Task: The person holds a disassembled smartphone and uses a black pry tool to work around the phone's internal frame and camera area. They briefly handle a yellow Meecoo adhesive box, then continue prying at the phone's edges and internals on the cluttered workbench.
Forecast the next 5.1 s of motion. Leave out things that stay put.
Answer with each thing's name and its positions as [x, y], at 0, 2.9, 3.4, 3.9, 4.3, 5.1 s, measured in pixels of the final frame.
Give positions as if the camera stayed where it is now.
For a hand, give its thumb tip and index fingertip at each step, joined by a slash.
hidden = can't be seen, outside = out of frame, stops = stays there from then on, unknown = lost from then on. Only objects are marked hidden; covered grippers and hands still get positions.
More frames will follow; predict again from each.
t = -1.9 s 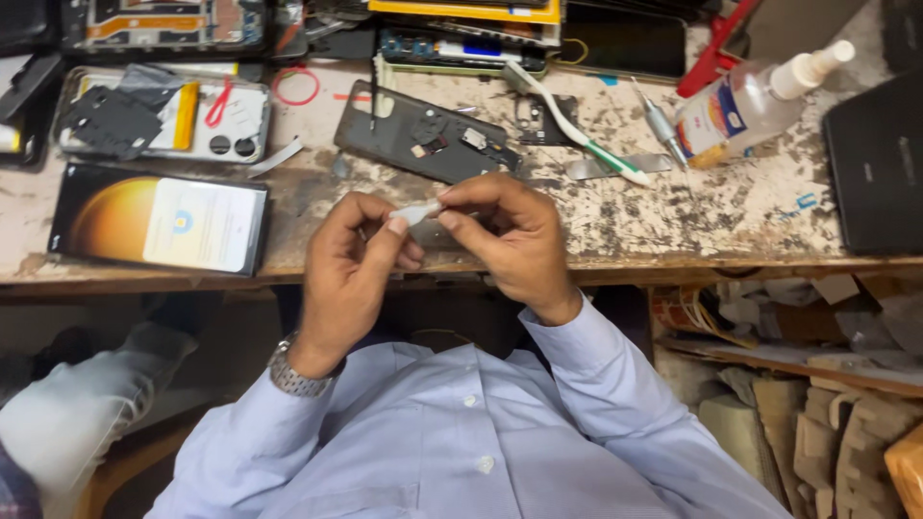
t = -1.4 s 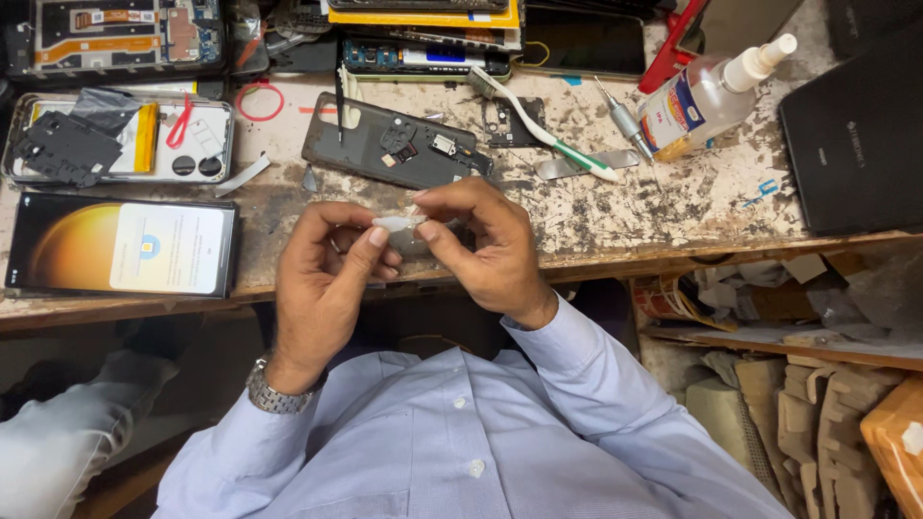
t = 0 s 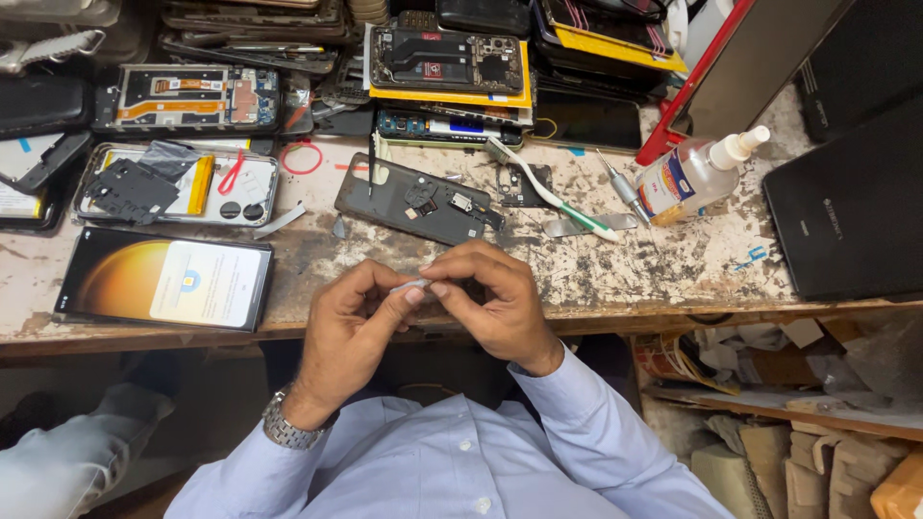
small translucent white plastic piece: [408, 287] [476, 270] stops
disassembled smartphone frame with exposed board: [446, 63] hidden [288, 234] [247, 198] [273, 214] [242, 313]
black tweezers (pry tool): [371, 166] [371, 166] [371, 166] [362, 166] [355, 167] [315, 190]
right hand: [437, 286]/[430, 272] [540, 279]/[538, 267] [476, 250]/[473, 235] [339, 165]/[344, 156] [342, 162]/[339, 157] [322, 203]/[302, 192]

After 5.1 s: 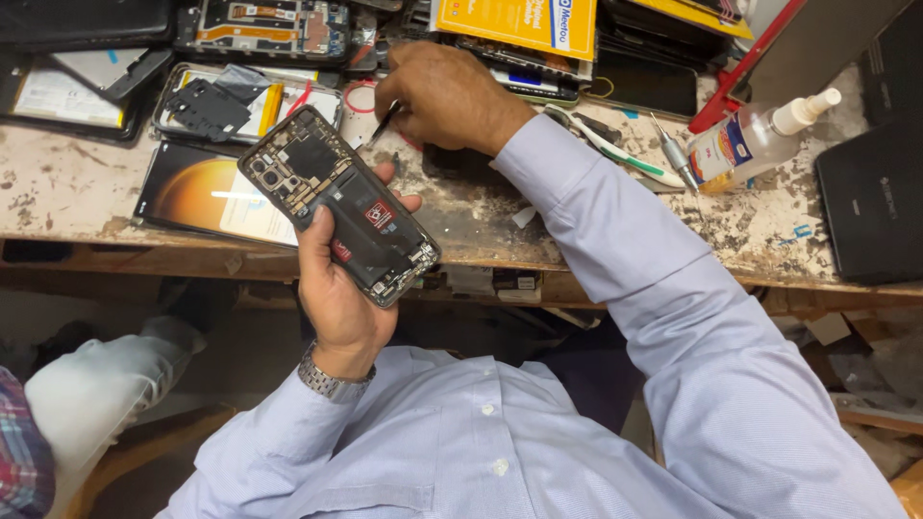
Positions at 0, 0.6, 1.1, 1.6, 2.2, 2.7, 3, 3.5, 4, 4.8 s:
disassembled smartphone frame with exposed board: [339, 205] [393, 197] [405, 193] [396, 180] [417, 148] [422, 139] [423, 140] [433, 146] [438, 150] [442, 156]
black tweezers (pry tool): [387, 120] hidden hidden hidden [546, 227] [529, 252] [529, 250] [526, 245] [526, 240] [522, 214]
left hand: [315, 210]/[354, 163] [346, 183]/[424, 162] [383, 179]/[434, 156] [394, 175]/[427, 150] [431, 154]/[442, 128] [440, 148]/[445, 123] [441, 154]/[447, 130] [449, 158]/[453, 136] [456, 161]/[463, 141] [460, 166]/[469, 147]

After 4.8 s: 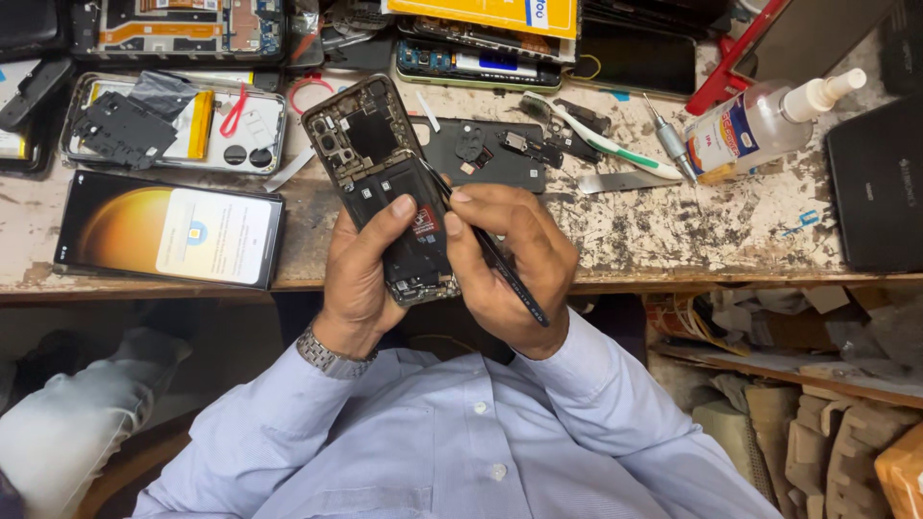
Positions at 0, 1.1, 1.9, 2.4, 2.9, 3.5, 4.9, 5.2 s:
disassembled smartphone frame with exposed board: [382, 189] [393, 194] [392, 199] [396, 204] [396, 203] [409, 243] [396, 217] [425, 175]
black tweezers (pry tool): [487, 245] [489, 215] [485, 206] [490, 210] [486, 198] [508, 240] [523, 286] [519, 254]
left hand: [404, 201]/[417, 175] [419, 204]/[423, 176] [422, 212]/[421, 179] [425, 218]/[423, 181] [424, 218]/[425, 185] [303, 188]/[435, 187] [299, 188]/[371, 112] [344, 142]/[401, 87]
right hand: [450, 215]/[464, 203] [459, 185]/[469, 175] [451, 174]/[462, 163] [454, 177]/[465, 168] [452, 168]/[462, 159] [474, 211]/[481, 201] [464, 260]/[473, 216] [454, 286]/[479, 214]

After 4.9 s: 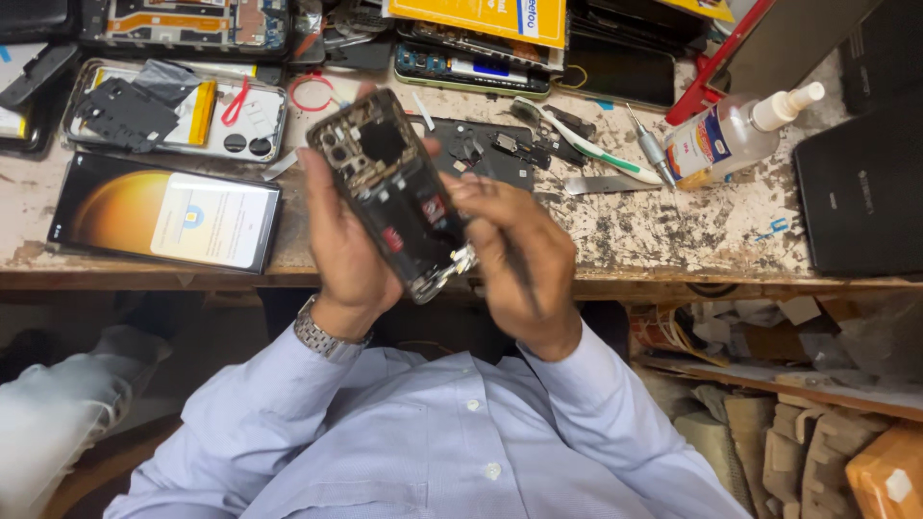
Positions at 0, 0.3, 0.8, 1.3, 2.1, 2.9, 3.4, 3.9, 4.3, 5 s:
disassembled smartphone frame with exposed board: [391, 193] [420, 150] [466, 139] [383, 191] [408, 207] [413, 204] [414, 203] [415, 205] [425, 206] [428, 210]
black tweezers (pry tool): [512, 257] [509, 228] [566, 242] [478, 277] [426, 195] [447, 203] [423, 211] [433, 200] [465, 206] [447, 202]
left hand: [298, 157]/[370, 91] [345, 110]/[399, 70] [341, 139]/[395, 68] [285, 163]/[407, 135] [333, 169]/[430, 149] [337, 172]/[429, 150] [342, 164]/[444, 149] [341, 154]/[441, 154] [355, 157]/[448, 155] [362, 159]/[467, 173]
right hand: [456, 231]/[465, 188] [445, 259]/[471, 190] [520, 233]/[506, 180] [418, 281]/[433, 235] [405, 203]/[397, 192] [411, 203]/[424, 199] [410, 219]/[410, 211] [406, 206]/[413, 203] [415, 197]/[434, 199] [430, 214]/[424, 204]

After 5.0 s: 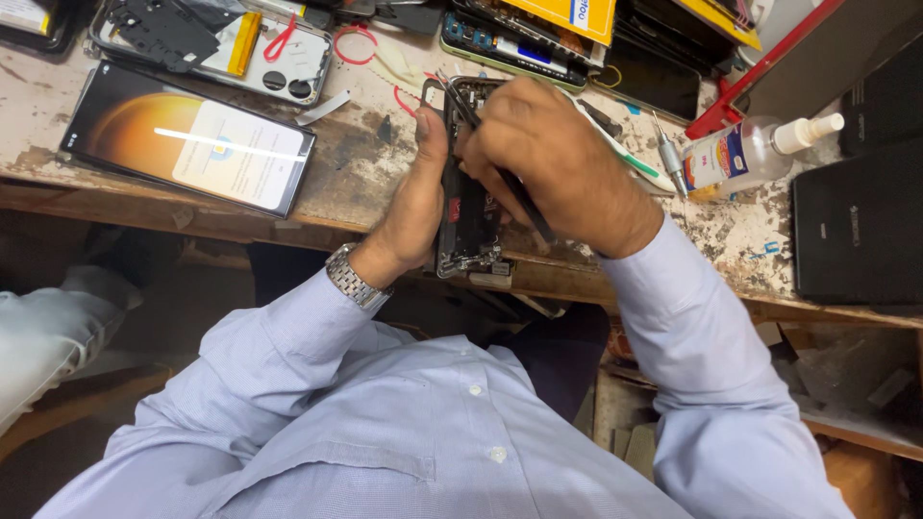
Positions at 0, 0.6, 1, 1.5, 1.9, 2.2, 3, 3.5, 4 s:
disassembled smartphone frame with exposed board: [469, 176] [446, 162] [429, 153] stops
black tweezers (pry tool): [500, 166] [591, 199] [556, 251] [532, 236] [535, 227] [531, 221] [519, 230] [511, 227] [547, 218]
left hand: [417, 113]/[509, 147] [359, 105]/[492, 133] [321, 114]/[449, 82] [328, 128]/[443, 88] [332, 127]/[439, 89] [333, 126]/[438, 86] [338, 128]/[442, 94] stops
right hand: [479, 176]/[480, 164] [535, 182]/[564, 184] [512, 242]/[538, 244] [512, 233]/[525, 224] [506, 226]/[519, 217] [508, 218]/[519, 207] [498, 216]/[515, 200] [497, 224]/[510, 211] [513, 208]/[534, 206]

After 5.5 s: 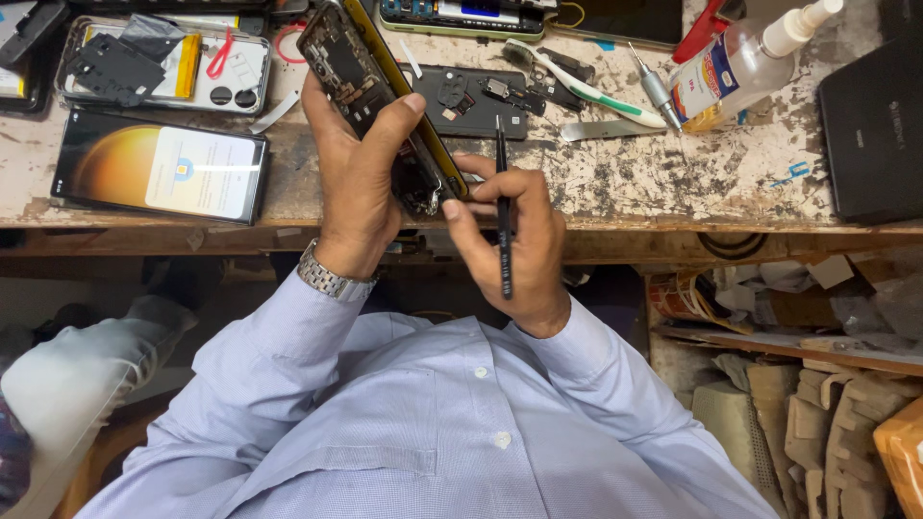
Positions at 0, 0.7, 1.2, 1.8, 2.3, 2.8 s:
disassembled smartphone frame with exposed board: [372, 108] [389, 137] [442, 98] [455, 123] [376, 147] [376, 147]
black tweezers (pry tool): [503, 209] [524, 182] [681, 169] [673, 174] [644, 163] [658, 164]
phone display panel with yellow Meetoo backing: [411, 101] [441, 123] [620, 93] [615, 97] [590, 84] [608, 83]
left hand: [407, 107]/[337, 47] [413, 137]/[381, 62] [461, 140]/[406, 2] [463, 160]/[441, 63] [537, 124]/[529, 80] [493, 32]/[481, 57]
right hand: [457, 202]/[488, 189] [471, 164]/[496, 144] [630, 142]/[672, 133] [626, 148]/[663, 139] [596, 143]/[636, 135] [614, 137]/[650, 135]

